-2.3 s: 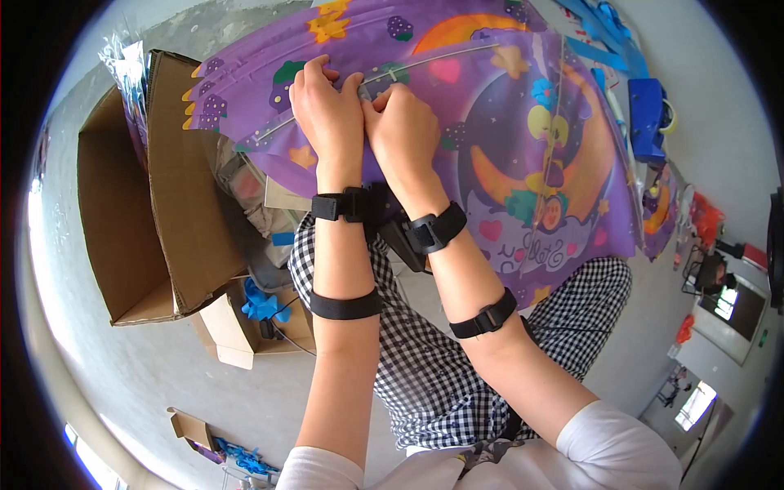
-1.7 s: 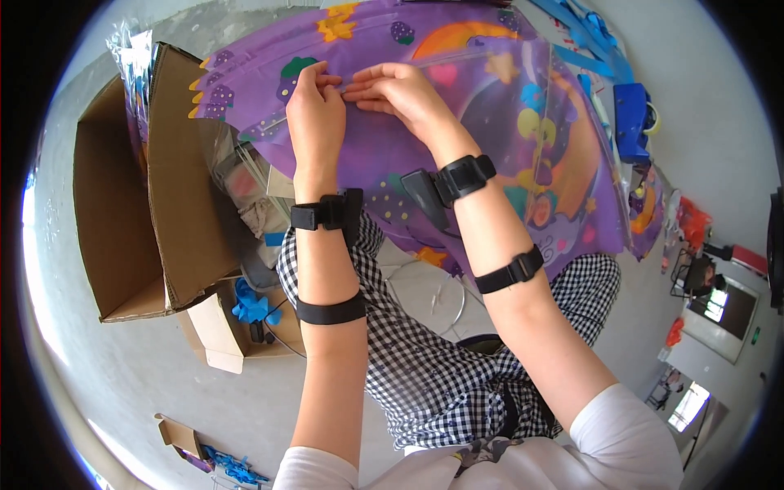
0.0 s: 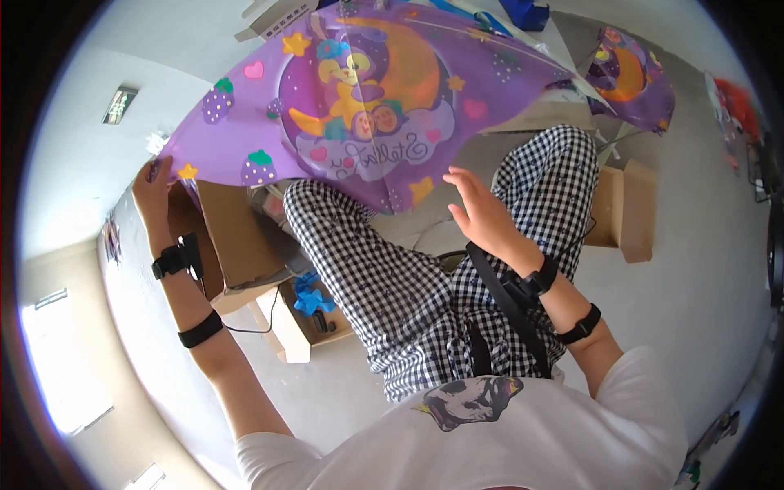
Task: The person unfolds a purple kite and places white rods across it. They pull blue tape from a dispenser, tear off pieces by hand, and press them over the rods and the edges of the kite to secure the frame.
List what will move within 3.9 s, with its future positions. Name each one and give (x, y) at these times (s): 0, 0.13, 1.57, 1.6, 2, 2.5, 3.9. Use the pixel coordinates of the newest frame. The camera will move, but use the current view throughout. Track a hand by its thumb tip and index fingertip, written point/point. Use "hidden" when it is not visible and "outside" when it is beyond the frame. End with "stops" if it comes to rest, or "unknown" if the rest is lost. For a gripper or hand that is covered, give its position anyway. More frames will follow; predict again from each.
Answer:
purple cartoon kite: (361, 104) (352, 103) (187, 194) (165, 192) (213, 127) (387, 136) (379, 77)
left hand: (168, 156)/(168, 163) (159, 157)/(158, 164) (207, 339)/(195, 309) (211, 343)/(197, 313) (227, 231)/(192, 221) (362, 150)/(332, 130) (423, 149)/(415, 97)
right hand: (454, 206)/(451, 179) (453, 207)/(451, 180) (76, 248)/(53, 194) unknown

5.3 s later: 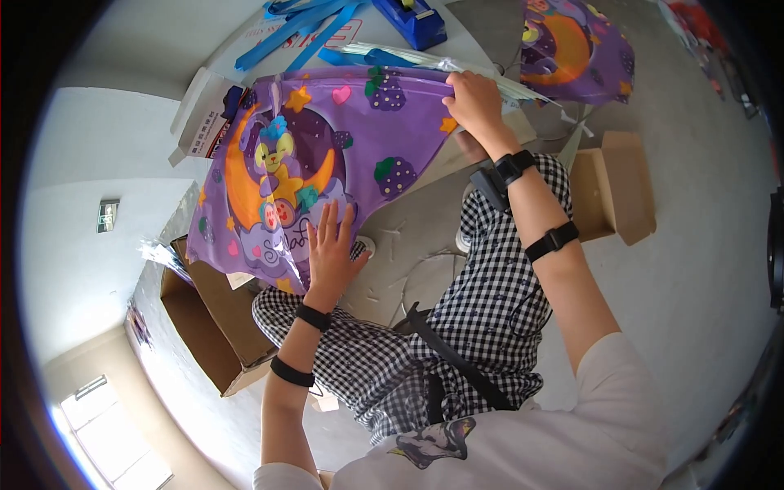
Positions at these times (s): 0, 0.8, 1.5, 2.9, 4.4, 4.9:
blue ribbon strip: (386, 58) (386, 58) (393, 79) (452, 65) (479, 102) (464, 203)
blue ribbon strip: (341, 56) (341, 56) (341, 56) (341, 56) (362, 69) (395, 135)
left hand: (360, 252)/(347, 204) (348, 238)/(352, 200) (335, 253)/(327, 214) (426, 312)/(468, 284) (442, 100)/(438, 100) (444, 177)/(436, 178)
right hand: (445, 98)/(451, 84) (437, 84)/(437, 72) (420, 112)/(426, 93) (469, 52)/(424, 37) (472, 115)/(482, 110) (477, 189)/(462, 200)

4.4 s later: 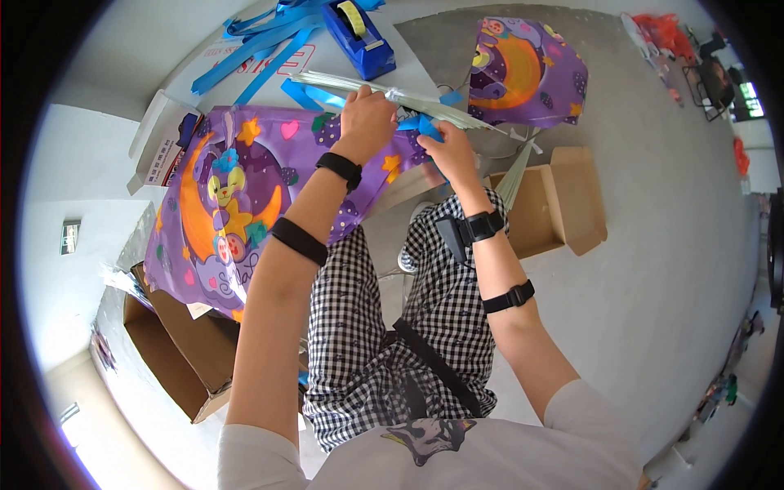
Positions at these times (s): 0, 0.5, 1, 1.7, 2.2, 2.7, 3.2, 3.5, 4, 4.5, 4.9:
blue ribbon strip: (426, 126) (414, 235) (391, 380) (412, 354) (465, 351) (425, 304) (391, 291) (396, 279) (410, 314) (415, 311) (416, 300)
blue ribbon strip: (312, 94) (335, 210) (314, 435) (264, 373) (236, 22) (317, 125) stops
left hand: (390, 124)/(386, 124) (393, 214)/(385, 217) (327, 371)/(372, 356) (255, 298)/(305, 303) (147, 62)/(162, 35) (374, 260)/(404, 296) (395, 297)/(393, 293) (406, 301)/(399, 297) (398, 306)/(394, 282) (398, 308)/(402, 304) (407, 316)/(416, 310)
right hand: (420, 139)/(430, 133) (425, 224)/(410, 233) (367, 370)/(353, 361) (410, 336)/(395, 343) (488, 315)/(463, 315) (395, 319)/(376, 326) (393, 320)/(399, 283) (402, 284)/(404, 282) (411, 312)/(421, 306) (420, 311)/(431, 304) (427, 299)/(430, 288)

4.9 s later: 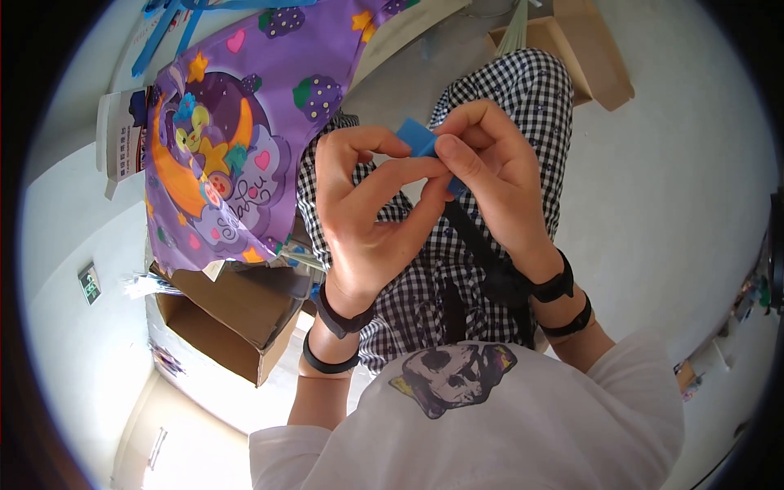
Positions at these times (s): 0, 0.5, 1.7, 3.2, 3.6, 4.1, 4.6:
blue ribbon strip: (423, 143) (427, 125) (437, 148) (394, 51) (400, 47) (418, 58) (420, 35)
left hand: (423, 181)/(430, 164) (403, 117)/(382, 73) (397, 163)/(396, 130) (364, 61)/(356, 52) (359, 38)/(359, 33) (370, 44)/(379, 29) (330, 64)/(331, 44)
right hand: (442, 143)/(443, 129) (442, 130)/(449, 104) (455, 147)/(432, 138) (370, 113)/(387, 48) (392, 66)/(392, 55) (422, 27)/(404, 53) (419, 39)/(429, 42)

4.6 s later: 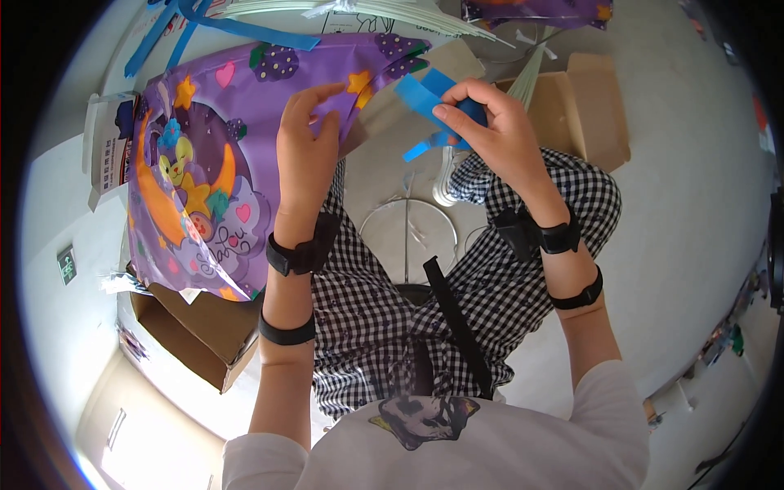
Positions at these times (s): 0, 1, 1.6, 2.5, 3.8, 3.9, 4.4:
blue ribbon strip: (439, 104) (438, 97) (414, 99) (414, 99) stops
left hand: (337, 113)/(340, 89) (378, 126)/(381, 94) (375, 120)/(377, 97) (372, 121)/(375, 94) stops
right hand: (438, 110)/(446, 112) (440, 95)/(447, 91) (415, 99)/(425, 94) (420, 100)/(429, 95) (421, 110)/(404, 94) (425, 108)/(406, 93) (425, 114)/(410, 99)

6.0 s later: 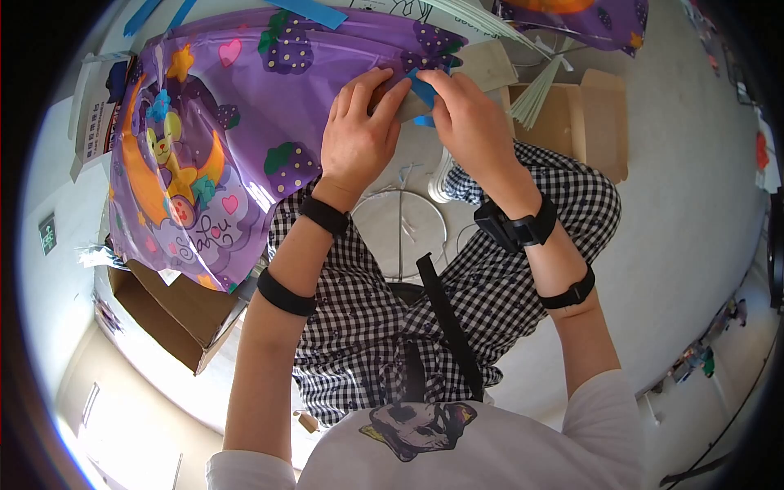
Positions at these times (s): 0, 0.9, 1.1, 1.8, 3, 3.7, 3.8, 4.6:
blue ribbon strip: (423, 91) (422, 90) (422, 90) (421, 86) (438, 117) (509, 96) (503, 94) outside

